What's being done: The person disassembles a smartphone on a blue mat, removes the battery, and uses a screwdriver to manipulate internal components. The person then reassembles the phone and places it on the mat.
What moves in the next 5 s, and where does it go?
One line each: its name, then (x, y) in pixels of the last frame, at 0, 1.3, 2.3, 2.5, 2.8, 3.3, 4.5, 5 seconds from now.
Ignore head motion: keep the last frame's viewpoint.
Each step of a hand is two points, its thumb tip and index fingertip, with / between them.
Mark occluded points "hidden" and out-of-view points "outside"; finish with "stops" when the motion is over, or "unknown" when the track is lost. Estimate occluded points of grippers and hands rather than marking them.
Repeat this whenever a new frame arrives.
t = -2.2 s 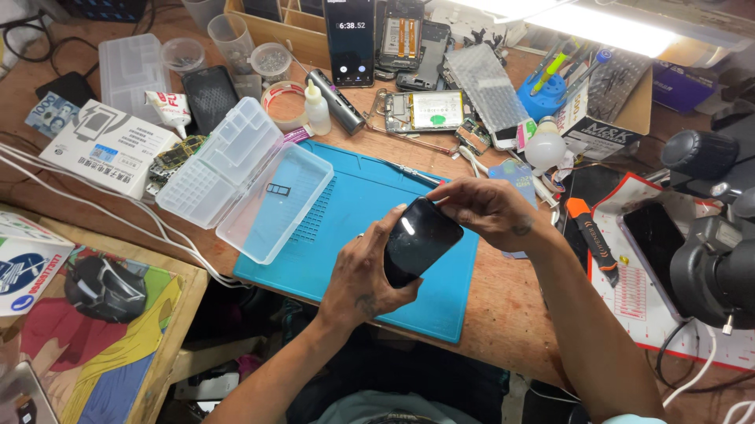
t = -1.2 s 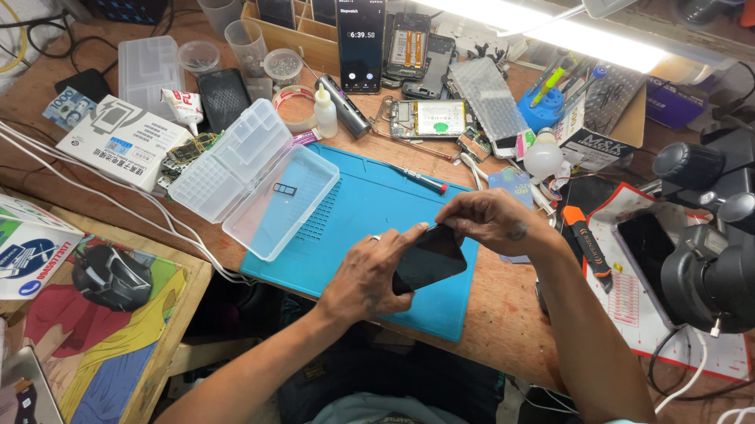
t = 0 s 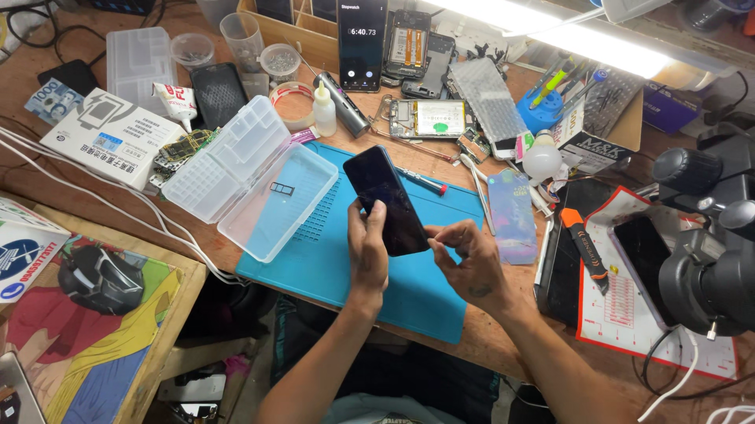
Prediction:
black smartphone: (386, 201) (399, 217) (405, 222) (408, 223) (410, 223) (410, 211) (423, 206) (416, 212)
left hand: (380, 207)/(377, 195) (397, 211)/(390, 203) (409, 213)/(396, 206) (414, 214)/(396, 205) (416, 216)/(399, 207) (392, 219)/(400, 190) (412, 264)/(404, 216) (402, 252)/(402, 205)
right hand: (433, 246)/(441, 237) (426, 232)/(440, 211) (436, 186)/(435, 169) (439, 183)/(438, 170) (443, 182)/(439, 173) (414, 244)/(422, 194) (418, 253)/(428, 194) (414, 267)/(428, 190)

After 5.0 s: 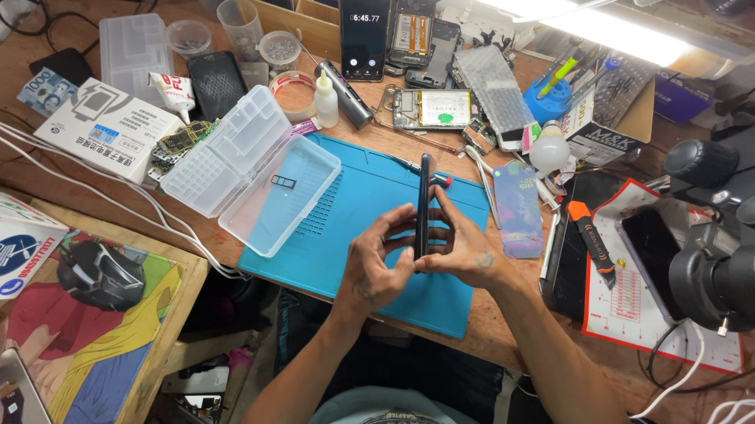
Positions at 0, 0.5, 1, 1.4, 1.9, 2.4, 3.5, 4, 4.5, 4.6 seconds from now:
black smartphone: (422, 208) (415, 219) (408, 224) (406, 227) (410, 236) (411, 243) (419, 236) stops
left hand: (408, 249)/(408, 201) (393, 199)/(390, 163) (382, 198)/(383, 177) (369, 199)/(376, 190) (368, 227)/(371, 208) (374, 238)/(380, 220) (374, 239)/(387, 222) (373, 243)/(389, 226) (377, 232)/(382, 208) (374, 230)/(379, 206)
right hand: (420, 264)/(433, 186) (411, 279)/(427, 188) (410, 285)/(423, 191) (415, 285)/(421, 191) (439, 277)/(416, 196) (438, 278)/(416, 210) (435, 279)/(422, 208) (431, 289)/(426, 212) (424, 283)/(432, 212) (424, 284)/(430, 214)

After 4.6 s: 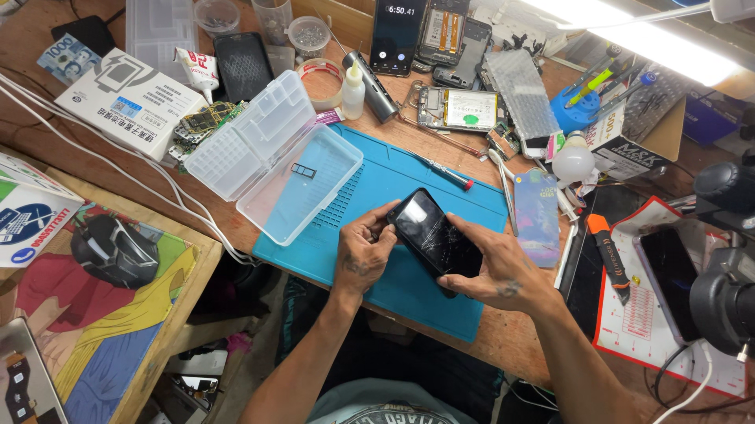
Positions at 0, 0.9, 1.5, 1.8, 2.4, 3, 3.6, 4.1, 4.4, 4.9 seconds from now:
black smartphone: (435, 238) (445, 231) (442, 230) (428, 233) (437, 231) (420, 236) (386, 253) stops
dark phone back cover: hidden (418, 253) (410, 247) (411, 251) (430, 261) (439, 227) (433, 241) (440, 247) stops
red-capped precision screwdriver: (445, 172) (445, 172) (445, 172) (445, 172) (445, 172) (445, 172) (445, 172) (445, 172) (445, 172) (463, 174)
left hand: (393, 226)/(399, 202) (401, 225)/(384, 189) (399, 231)/(370, 191) (409, 241)/(382, 196) (415, 239)/(404, 224) (406, 239)/(392, 222) (391, 251)/(400, 254) (390, 251)/(390, 246) (380, 250)/(364, 227) (375, 258)/(361, 235)
right hand: (441, 286)/(450, 214) (472, 237)/(440, 230) (458, 244)/(435, 224) (436, 259)/(442, 220) (435, 265)/(457, 211) (416, 287)/(440, 219) (443, 237)/(451, 209) (458, 239)/(462, 216) (461, 198)/(470, 176) (466, 180)/(475, 177)

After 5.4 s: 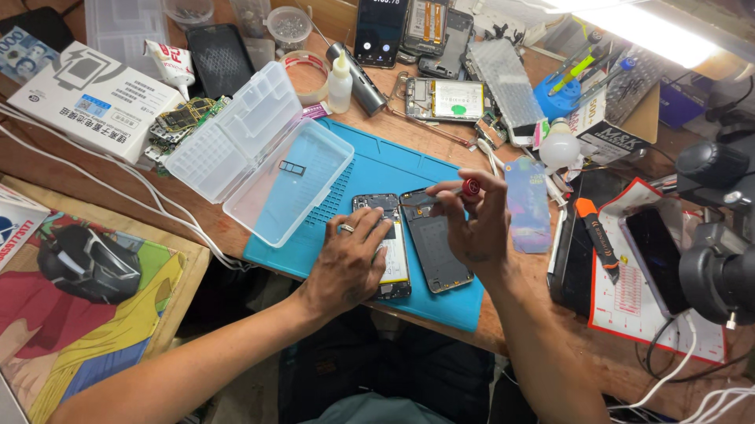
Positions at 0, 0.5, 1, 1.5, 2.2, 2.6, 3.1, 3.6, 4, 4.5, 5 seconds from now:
red-capped precision screwdriver: (458, 194) (420, 208) (418, 206) (416, 206) (408, 200) (406, 199) (415, 204) (418, 206) stops
left hand: (386, 253)/(388, 222) (384, 253)/(387, 224) (385, 254)/(388, 225) (385, 253)/(388, 224) (382, 253)/(387, 224) (383, 253)/(386, 224) (428, 371)/(445, 358) (454, 391)/(480, 376) (398, 249)/(396, 242) (382, 244)/(387, 222) (382, 244)/(385, 223)
right hand: (447, 196)/(466, 176) (417, 214)/(433, 186) (413, 210)/(430, 183) (413, 208)/(430, 180) (402, 210)/(410, 179) (407, 206)/(405, 179) (413, 213)/(421, 189) (412, 214)/(423, 182) (419, 212)/(430, 181) (422, 218)/(429, 187) (417, 218)/(429, 185)

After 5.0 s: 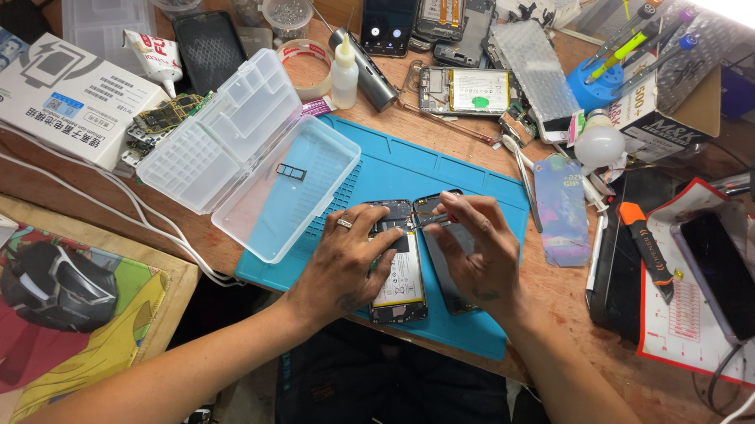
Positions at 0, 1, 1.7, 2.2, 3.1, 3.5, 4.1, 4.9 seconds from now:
red-capped precision screwdriver: (438, 219) (458, 211) (457, 211) (448, 212) (484, 208) (501, 197) (422, 234) (416, 211)
left hand: (393, 257)/(396, 233) (397, 249)/(399, 232) (396, 246)/(399, 231) (396, 247)/(398, 231) (452, 244)/(445, 234) (409, 228)/(415, 217) (392, 240)/(393, 229) (391, 238)/(383, 236)
right hand: (432, 229)/(446, 192) (450, 220)/(471, 184) (447, 218)/(465, 185) (442, 221)/(457, 186) (473, 210)/(497, 171) (482, 207)/(506, 166) (420, 241)/(420, 228) (411, 226)/(416, 220)

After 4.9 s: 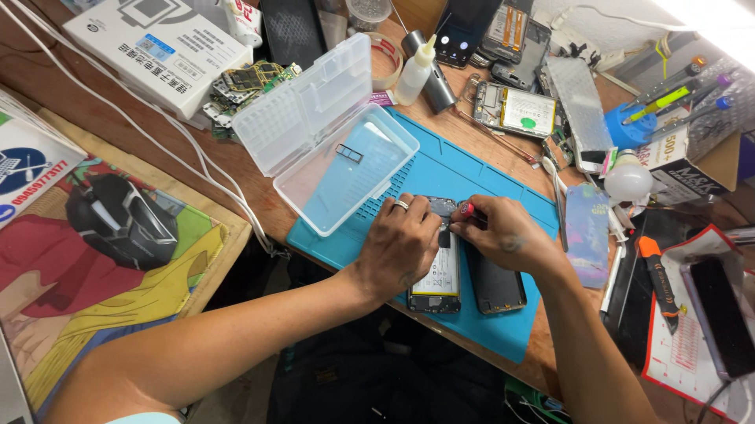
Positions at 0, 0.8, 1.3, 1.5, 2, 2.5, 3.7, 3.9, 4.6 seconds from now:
red-capped precision screwdriver: (461, 213) (491, 228) (485, 216) (467, 219) (461, 224) (458, 221) (502, 220) (493, 225) (526, 229)
left hand: (437, 235)/(430, 231) (434, 233)/(429, 230) (434, 232)/(431, 227) (433, 231)/(429, 227) (433, 232)/(429, 226) (434, 232)/(428, 225) (430, 229)/(424, 228) (431, 229)/(426, 226) (422, 230)/(432, 198)
right hand: (455, 227)/(458, 222) (492, 241)/(497, 235) (482, 220)/(488, 228) (465, 218)/(466, 218) (462, 226)/(453, 215) (454, 225)/(454, 215) (500, 191)/(489, 213) (490, 201)/(480, 220) (520, 211)/(497, 214)

